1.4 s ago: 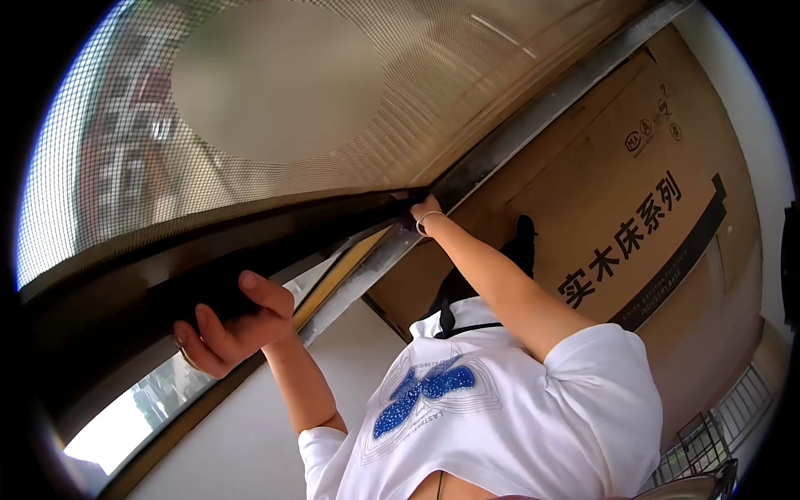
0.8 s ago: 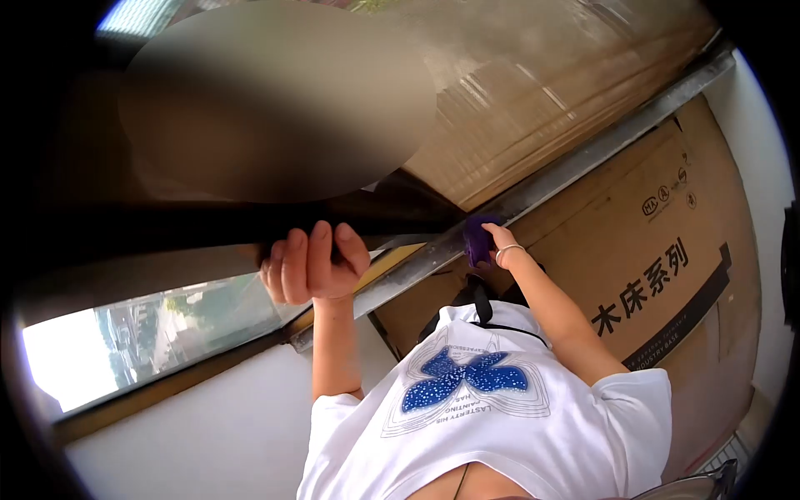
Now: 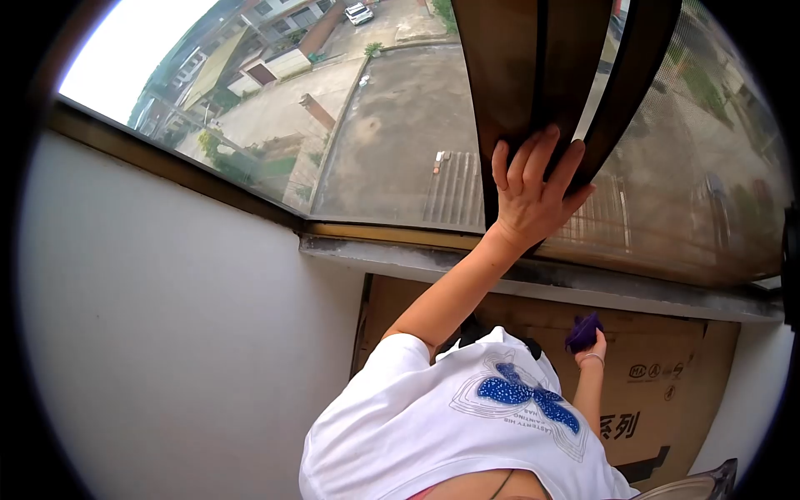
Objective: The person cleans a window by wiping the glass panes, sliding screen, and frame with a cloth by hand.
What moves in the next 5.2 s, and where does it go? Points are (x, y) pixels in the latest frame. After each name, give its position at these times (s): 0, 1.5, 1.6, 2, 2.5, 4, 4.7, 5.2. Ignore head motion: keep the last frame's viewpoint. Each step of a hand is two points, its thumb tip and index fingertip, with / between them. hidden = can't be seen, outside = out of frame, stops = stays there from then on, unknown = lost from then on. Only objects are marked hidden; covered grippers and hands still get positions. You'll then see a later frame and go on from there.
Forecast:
purple cloth: (582, 332) hidden hidden (670, 167) hidden hidden hidden hidden
sliding mesh window screen: (675, 162) hidden (708, 110) hidden hidden hidden hidden hidden

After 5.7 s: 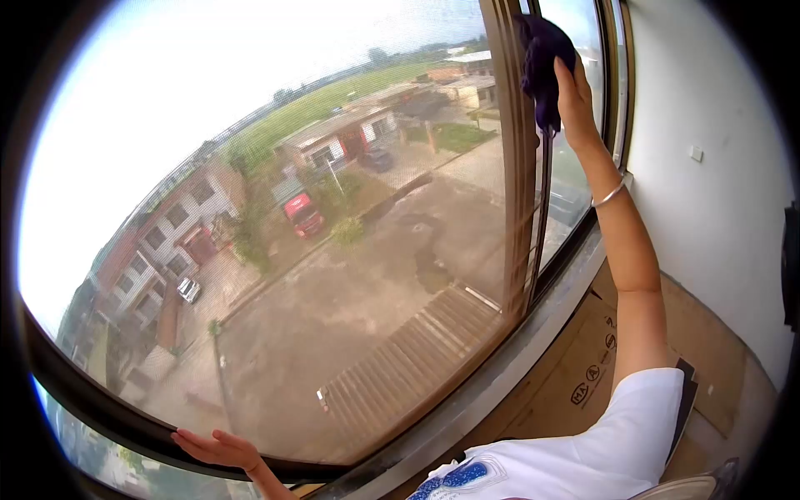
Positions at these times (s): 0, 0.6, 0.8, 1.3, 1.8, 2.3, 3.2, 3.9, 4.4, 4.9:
purple cloth: (544, 65) (273, 300) outside (215, 383) (269, 424) (308, 446) (296, 446) (318, 468) (314, 442) (309, 396)
sliding mesh window screen: (300, 206) (263, 200) (238, 230) (223, 262) (210, 306) (215, 365) (249, 397) (227, 407) (239, 396) (240, 348)
left hand: (212, 432)/(177, 429) (212, 434)/(180, 430) (212, 438)/(182, 431) (213, 442)/(184, 431) (220, 451)/(194, 434) (210, 461)/(186, 446) (220, 469)/(198, 441) (193, 477)/(171, 448) (205, 446)/(173, 439) (204, 448)/(175, 443)
right hand: (557, 61)/(549, 43) (298, 300)/(270, 310) outside (239, 392)/(222, 403) unknown

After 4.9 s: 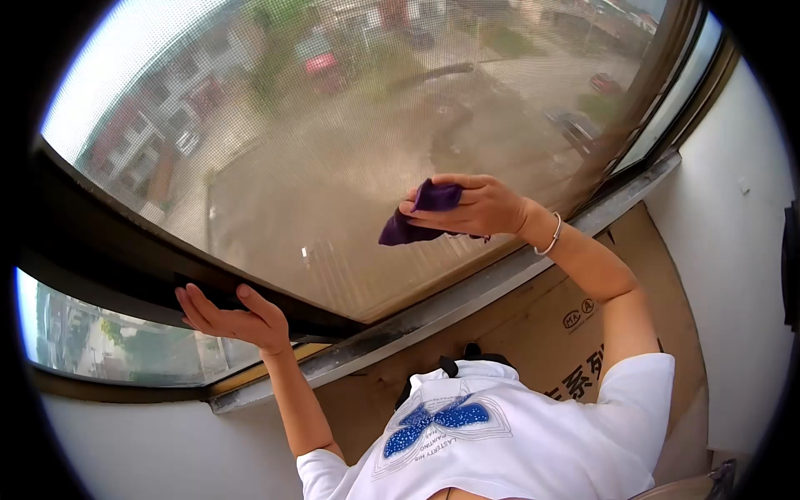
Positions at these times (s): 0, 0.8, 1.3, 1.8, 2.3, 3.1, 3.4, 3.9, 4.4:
purple cloth: (420, 212) (536, 136) (591, 82) (669, 29) (643, 117) (583, 197) (567, 216) (583, 208) (504, 252)
sliding mesh window screen: (350, 125) (384, 68) (399, 60) (409, 57) (408, 102) (407, 131) (407, 141) (393, 148) (385, 162)
left hand: (237, 288)/(188, 283) (248, 275)/(192, 281) (247, 274)/(192, 282) (246, 276)/(190, 283) (264, 272)/(195, 284) unknown
right hand: (440, 215)/(407, 218) (552, 136)/(531, 129) (586, 98)/(576, 87) unknown

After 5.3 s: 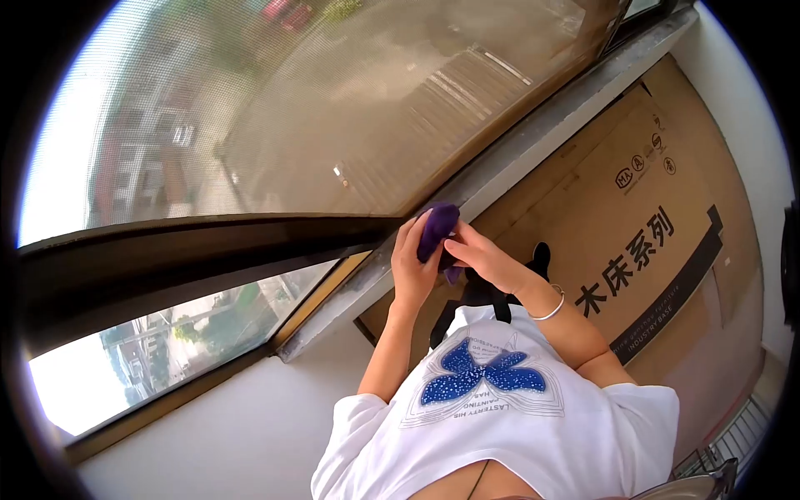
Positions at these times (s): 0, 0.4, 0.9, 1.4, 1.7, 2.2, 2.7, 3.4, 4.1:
purple cloth: (438, 235) (219, 131) (392, 200) (423, 136) (421, 158) (469, 125) outside hidden outside
left hand: (439, 242)/(422, 209) (271, 159)/(250, 129) (401, 200)/(410, 190) (419, 143)/(436, 128) (425, 157)/(440, 143) (471, 124)/(487, 113) outside unknown
right hand: (454, 234)/(438, 220) (555, 218)/(544, 220) (595, 252)/(585, 252) (597, 257)/(587, 257) (616, 262)/(607, 260) (615, 253)/(606, 252) (635, 237)/(627, 236) (676, 222)/(670, 221) (682, 178)/(676, 177)

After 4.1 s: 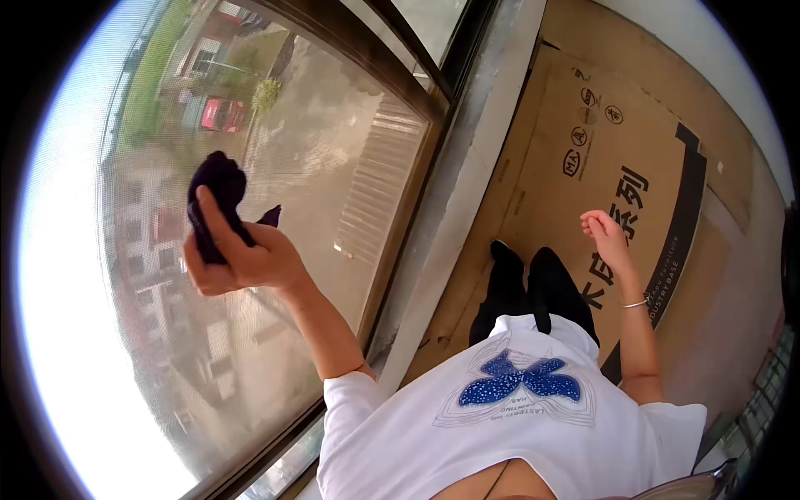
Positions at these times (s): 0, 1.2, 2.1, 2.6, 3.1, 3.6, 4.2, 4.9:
purple cloth: (219, 200) (430, 117) (416, 361) (367, 375) (378, 341) (430, 214) (565, 144) (418, 239)
left hand: (238, 218)/(225, 187) (451, 121)/(456, 104) (392, 375)/(395, 376) (361, 380)/(360, 372) (371, 341)/(371, 332) (426, 205)/(425, 199) (556, 132)/(555, 134) (448, 265)/(448, 257)
right hand: (591, 221)/(584, 222) (613, 203)/(609, 205) (599, 288)/(594, 287) (573, 320)/(570, 318) (566, 313)/(563, 312) (627, 228)/(622, 230) (595, 159)/(594, 135) (417, 227)/(415, 228)

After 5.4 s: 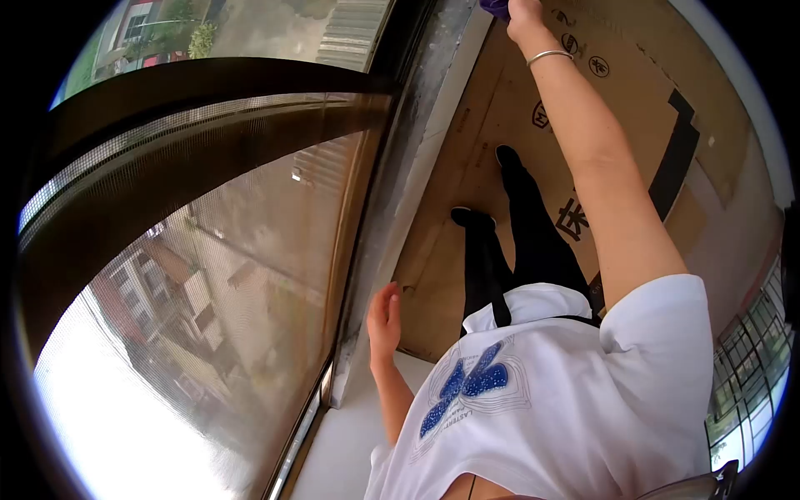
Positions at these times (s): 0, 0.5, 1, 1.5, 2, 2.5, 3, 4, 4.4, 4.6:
purple cloth: (496, 7) (443, 143) (120, 83) (142, 264) (299, 184) (168, 233) (189, 160) (505, 143) (634, 165) (654, 157)
sliding mesh window screen: (200, 300) (200, 300) (123, 430) (129, 473) (137, 458) (136, 479) (133, 474) hidden hidden hidden
left hand: (395, 296)/(395, 285) (386, 270)/(390, 257) (399, 301)/(398, 286) (383, 300)/(383, 284) (371, 321)/(369, 306) (360, 360)/(359, 347) (354, 350)/(353, 337) (273, 373)/(217, 392) (276, 333)/(194, 369) (275, 269)/(159, 306)
right hand: outside (453, 121)/(437, 118) (137, 95)/(122, 86) (150, 267)/(117, 240) (243, 181)/(245, 149) (135, 290)/(86, 185) (95, 211)/(90, 97) (519, 73)/(513, 65) (632, 123)/(623, 118) (659, 126)/(649, 120)

